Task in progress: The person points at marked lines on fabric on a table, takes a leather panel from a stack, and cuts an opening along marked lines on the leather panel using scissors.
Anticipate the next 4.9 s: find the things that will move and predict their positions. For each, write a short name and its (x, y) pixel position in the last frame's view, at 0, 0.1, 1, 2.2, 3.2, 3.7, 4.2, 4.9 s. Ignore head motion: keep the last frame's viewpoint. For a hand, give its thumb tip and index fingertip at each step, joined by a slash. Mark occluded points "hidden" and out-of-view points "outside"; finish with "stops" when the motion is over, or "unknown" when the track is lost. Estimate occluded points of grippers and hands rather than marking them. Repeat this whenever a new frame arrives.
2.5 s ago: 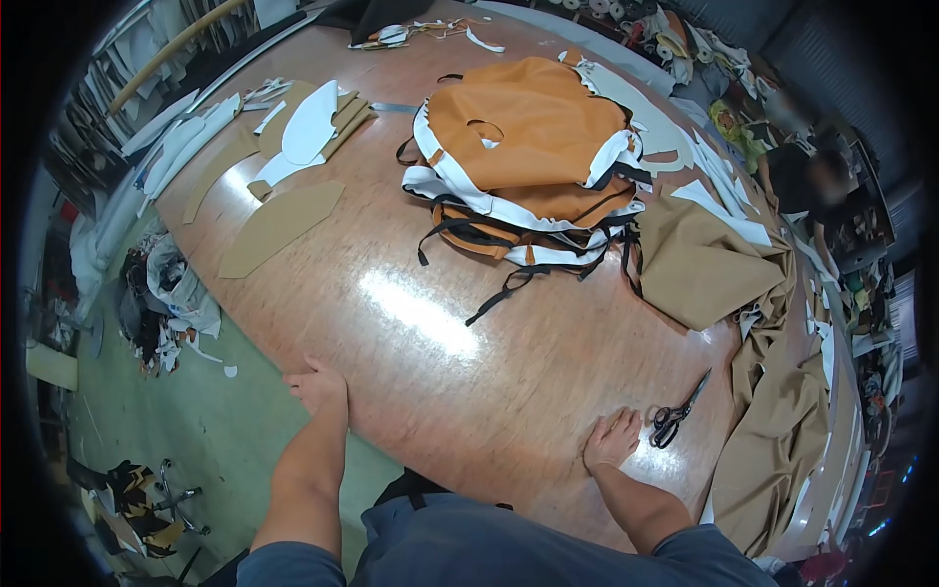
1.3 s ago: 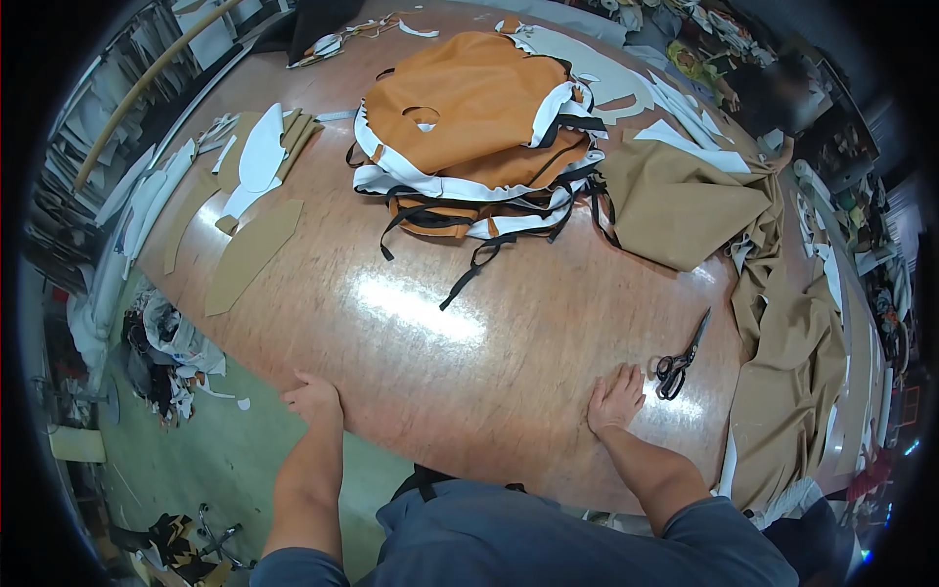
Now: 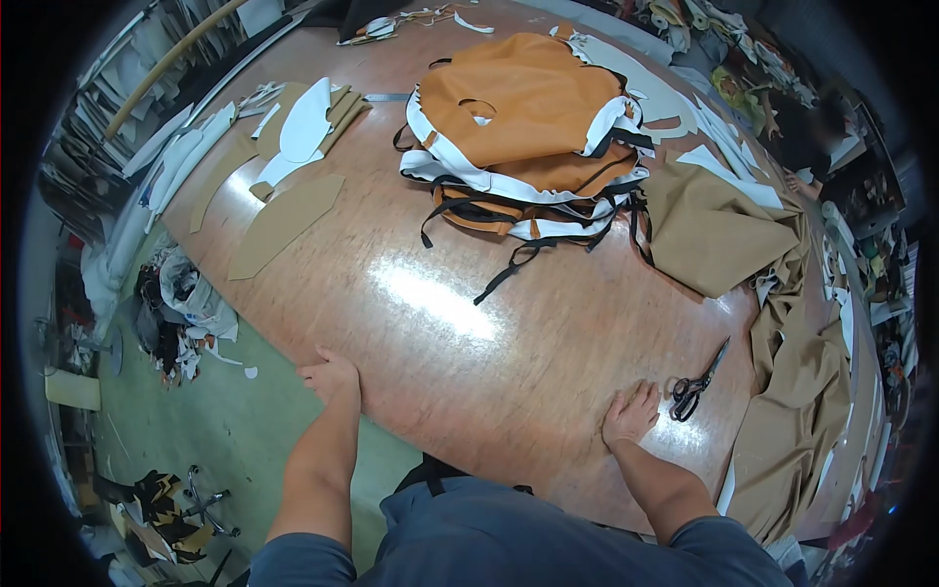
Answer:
left hand: (319, 347)/(296, 373) (319, 347)/(295, 374) (319, 348)/(294, 373) (315, 352)/(295, 376) (315, 351)/(294, 375) (311, 364)/(292, 388) (357, 297)/(345, 316) (509, 230)/(486, 232)

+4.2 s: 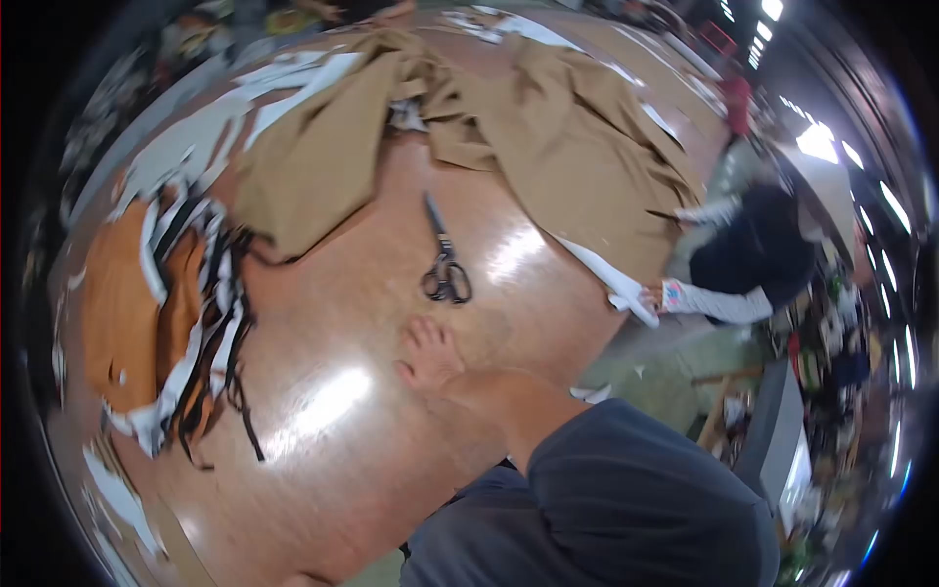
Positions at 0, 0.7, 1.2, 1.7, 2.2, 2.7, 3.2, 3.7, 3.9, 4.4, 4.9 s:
orange leather panel with cut-out hole: (117, 311) (117, 311) (117, 311) (138, 365) (237, 477) (295, 448) (288, 489) (324, 458) (327, 472) (323, 491) (323, 491)
left hand: (234, 535)/(251, 546) (209, 387)/(210, 401) (197, 372)/(196, 380) (152, 490)/(152, 473) (329, 522)/(316, 513) (426, 483)/(422, 473) (367, 558)/(340, 549) (363, 586)/(370, 565) (361, 564)/(356, 562) (326, 577)/outside (365, 566)/(367, 579)
right hand: (400, 364)/(406, 328) (402, 360)/(407, 325) (400, 361)/(405, 326) (403, 361)/(408, 327) (400, 361)/(403, 324) (390, 396)/(381, 385) (358, 397)/(355, 390) (448, 402)/(444, 385) (453, 413)/(449, 395) (450, 456)/(443, 440) (448, 450)/(444, 434)

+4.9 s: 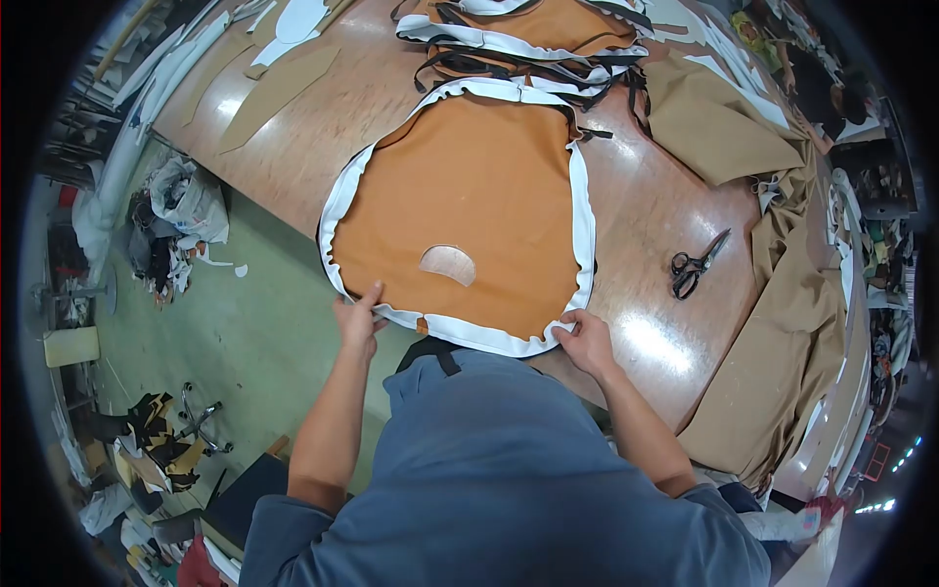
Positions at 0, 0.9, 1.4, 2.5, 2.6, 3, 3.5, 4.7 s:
orange leather panel with cut-out hole: (465, 213) (472, 217) (479, 212) (488, 202) (489, 200) (486, 201) (473, 209) (470, 214)
left hand: (376, 280)/(346, 287) (377, 298)/(334, 297) (447, 282)/(421, 224) (433, 288)/(406, 221) stops
right hand: (556, 331)/(565, 321) (556, 333)/(562, 325) (562, 278)/(573, 246) (588, 198)/(606, 184) (591, 189)/(608, 179) (593, 172)/(593, 176) (590, 168)/(596, 171) (597, 158)/(593, 166)

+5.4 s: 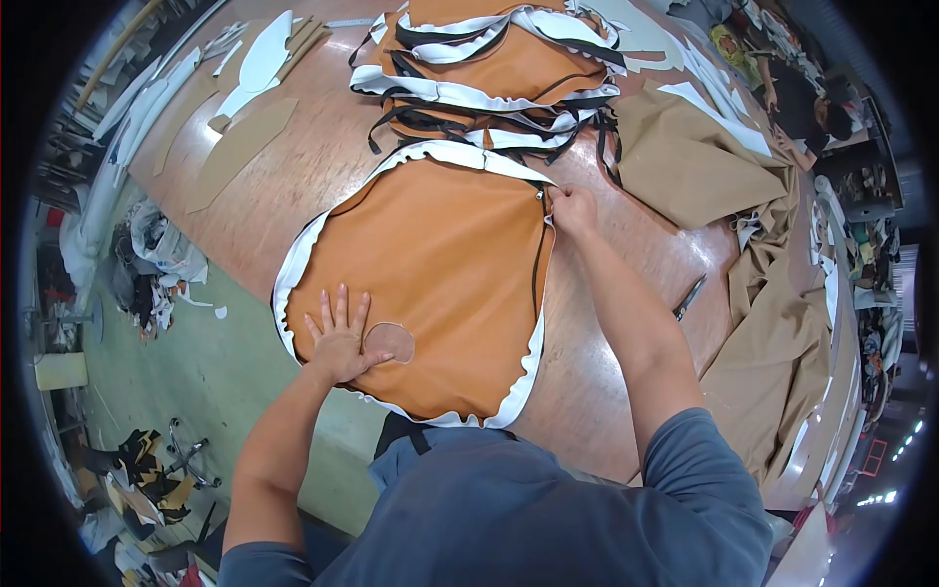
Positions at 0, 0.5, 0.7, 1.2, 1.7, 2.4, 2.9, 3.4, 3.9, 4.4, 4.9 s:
orange leather panel with cut-out hole: (425, 282) (422, 281) (420, 280) (420, 282) (433, 274) (419, 254) (435, 250) (452, 247) (440, 250) (431, 252) (418, 249)
right hand: (551, 189)/(553, 198) (523, 178)/(528, 167) (522, 156)/(525, 165) (539, 187)/(551, 178) (550, 287)/(557, 282) (517, 291)/(534, 264) (517, 290)/(543, 259) (522, 290)/(544, 259) (521, 290)/(545, 259) (520, 289)/(557, 260) (520, 290)/(557, 262)

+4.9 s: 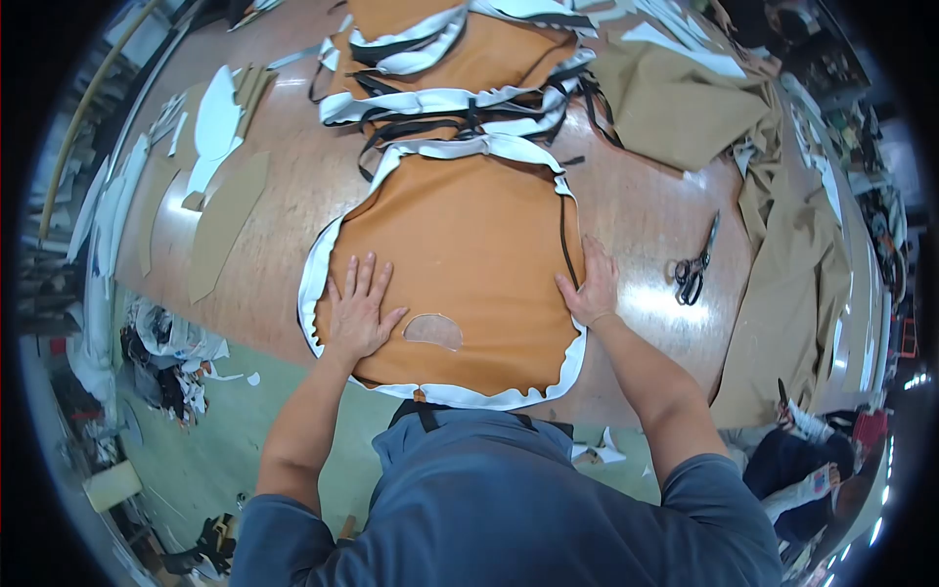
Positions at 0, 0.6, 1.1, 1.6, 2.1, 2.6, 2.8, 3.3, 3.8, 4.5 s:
orange leather panel with cut-out hole: (452, 269) (329, 281) (303, 283) (268, 234) (300, 231) stops
orange leather panel with chalk outline: (399, 18) (399, 18) (399, 18) (399, 18) (399, 18) outside outside (508, 230) (646, 287) (608, 312)
left hand: (402, 311)/(385, 265) (301, 280)/(278, 247) (313, 292)/(264, 274) (273, 235)/(232, 236) (397, 60)/(384, 27) outside outside (511, 335)/(524, 311) (612, 396)/(639, 363) (558, 408)/(573, 375)
right hand: (559, 278)/(587, 240) (446, 350)/(456, 311) (421, 309)/(429, 260) (511, 313)/(527, 275) (575, 282)/(605, 261) (576, 281)/(606, 261) (579, 281)/(606, 263) (535, 345)/(557, 295) (666, 305)/(697, 287) (642, 361)/(640, 358)

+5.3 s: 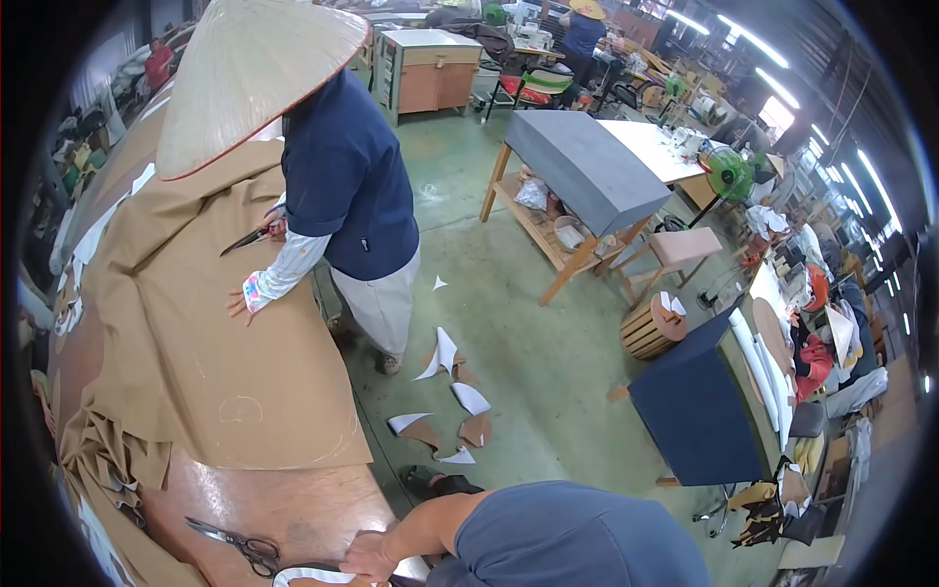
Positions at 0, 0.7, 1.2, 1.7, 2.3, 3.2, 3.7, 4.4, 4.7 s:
orange leather panel with chalk outline: (315, 580) outside outside outside outside outside outside outside outside
black tailor's scissors: (239, 544) (239, 544) (239, 544) (239, 544) (239, 544) (229, 566) (209, 548) outside outside
left hand: (346, 527)/(330, 518) outside outside outside outside outside outside outside outside
right hand: (363, 576)/(355, 565) (356, 583)/(350, 573) outside (341, 541)/(331, 532) outside (263, 564)/(250, 559) (245, 536)/(228, 530) outside outside/(220, 585)

